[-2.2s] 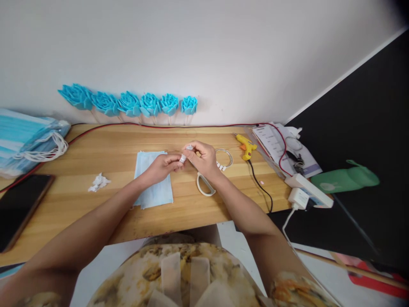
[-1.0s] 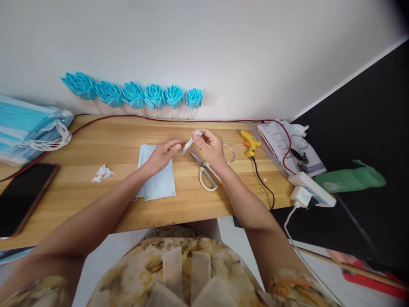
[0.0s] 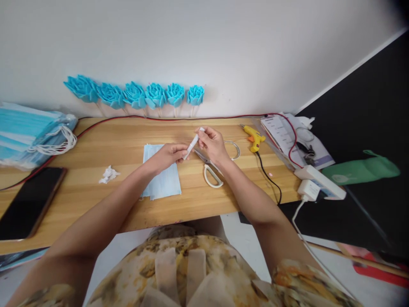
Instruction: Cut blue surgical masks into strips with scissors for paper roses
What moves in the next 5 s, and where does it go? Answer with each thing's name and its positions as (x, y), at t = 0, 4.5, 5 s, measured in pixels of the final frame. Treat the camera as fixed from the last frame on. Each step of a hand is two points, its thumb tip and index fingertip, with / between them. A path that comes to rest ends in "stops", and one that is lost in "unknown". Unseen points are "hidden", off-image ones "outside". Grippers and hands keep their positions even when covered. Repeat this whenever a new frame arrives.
white fabric strip: (192, 144) (208, 166) (208, 167)
right hand: (198, 130)/(195, 133) (217, 164)/(211, 166) (174, 193)/(173, 186)

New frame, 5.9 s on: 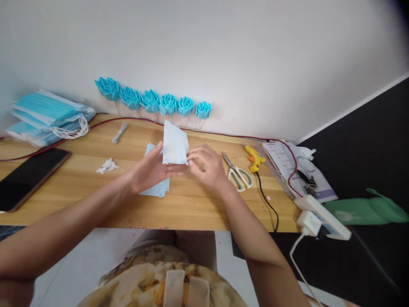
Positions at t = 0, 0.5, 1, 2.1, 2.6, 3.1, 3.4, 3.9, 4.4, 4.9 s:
stack of light blue masks: (175, 145) (185, 144) (186, 145) (207, 149) (199, 162) (199, 158) (196, 150) (197, 156) (198, 152) (200, 154)
light blue mask sheet: (155, 175) (155, 175) (155, 175) (155, 175) (155, 175) (150, 172) (156, 169) (195, 158) (197, 155) hidden
light blue mask sheet: hidden hidden hidden hidden hidden hidden hidden (154, 171) (157, 169) (165, 168)
left hand: (168, 144)/(182, 153) (187, 152)/(188, 151) (182, 139)/(182, 146) (159, 171)/(161, 166) (155, 151)/(156, 150) (163, 147)/(160, 146) (179, 141)/(176, 140) (160, 150)/(158, 147) (157, 143)/(156, 142) (180, 129)/(174, 127)
right hand: (190, 161)/(186, 164) (195, 148)/(194, 156) (200, 145)/(199, 157) (221, 138)/(215, 138) (203, 148)/(205, 135) (206, 146)/(204, 142) (197, 150)/(190, 147) (212, 138)/(206, 143) (213, 137)/(208, 143) (211, 139)/(204, 143)

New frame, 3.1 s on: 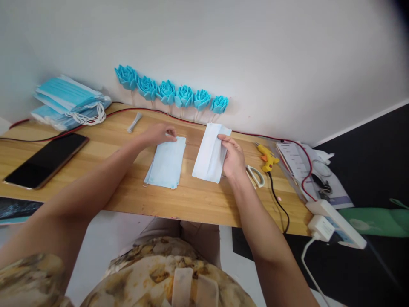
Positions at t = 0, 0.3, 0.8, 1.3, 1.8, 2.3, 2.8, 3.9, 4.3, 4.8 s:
stack of light blue masks: (212, 153) (211, 144) (211, 151) (212, 147) (215, 149) (210, 148) (217, 144) (203, 152) (226, 136) (212, 135)
light blue mask sheet: (167, 162) (187, 157) (216, 151) (217, 148) hidden hidden hidden hidden hidden hidden
light blue mask sheet: hidden hidden (165, 163) (170, 161) (186, 159) (212, 147) (220, 143) hidden hidden hidden
light blue mask sheet: hidden hidden hidden hidden hidden (173, 169) (176, 168) (209, 154) (230, 137) hidden
light blue mask sheet: hidden hidden hidden hidden hidden hidden hidden (176, 170) (178, 170) (205, 179)
left hand: (176, 139)/(174, 138) (196, 133)/(193, 132) (173, 142)/(171, 139) (172, 135)/(170, 134) (205, 119)/(195, 118) (196, 111)/(197, 113) (176, 149)/(172, 146) (214, 118)/(216, 117) (177, 145)/(173, 144) (197, 137)/(192, 136)
right hand: (222, 141)/(219, 137) (214, 143)/(206, 141) (230, 133)/(222, 138) (230, 132)/(224, 138) (229, 134)/(219, 138) (223, 137)/(217, 138) (230, 134)/(224, 134) (216, 140)/(209, 140) (237, 131)/(235, 131) (218, 135)/(213, 135)

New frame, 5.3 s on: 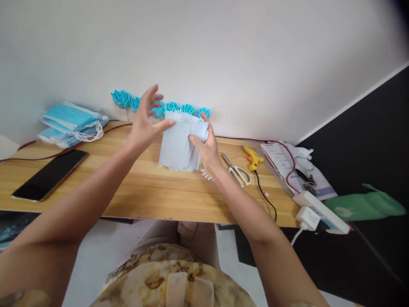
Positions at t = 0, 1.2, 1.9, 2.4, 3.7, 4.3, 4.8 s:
stack of light blue masks: (182, 142) (198, 132) (216, 141) (217, 142) (217, 140) (202, 145) (203, 147)
left hand: (176, 123)/(165, 93) (67, 178)/(39, 163) (75, 176)/(58, 155) (52, 179)/(43, 170) (204, 148)/(204, 134) (190, 156)/(188, 154) (191, 159)/(188, 160)
right hand: (189, 137)/(199, 117) (195, 139)/(199, 136) (209, 149)/(213, 145) (210, 149)/(214, 144) (209, 148)/(213, 145) (194, 157)/(198, 153) (194, 158)/(197, 154)

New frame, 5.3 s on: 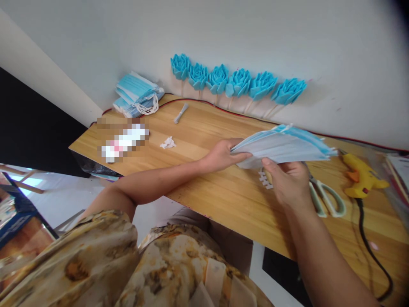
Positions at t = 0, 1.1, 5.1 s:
stack of light blue masks: (281, 147) (256, 143) (311, 115)
right hand: (261, 157)/(265, 154) (257, 159)/(256, 150) (301, 135)/(286, 134)

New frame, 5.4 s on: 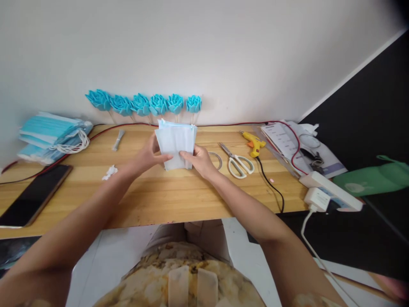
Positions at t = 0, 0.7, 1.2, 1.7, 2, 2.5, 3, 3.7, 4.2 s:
stack of light blue masks: (176, 144) (182, 141) (176, 141) (183, 144) (173, 142) (172, 140) (174, 141) (173, 141) (185, 135)
white-handled scissors: (236, 161) (236, 161) (236, 161) (236, 161) (236, 161) (246, 164) (235, 162) (240, 155) (240, 155)
right hand: (180, 150)/(181, 151) (187, 147)/(187, 138) (184, 151)/(188, 132) (183, 151)/(185, 141) (186, 148)/(191, 127) (216, 155)/(210, 149) (227, 153)/(222, 145) (192, 148)/(187, 135) (189, 148)/(189, 148)

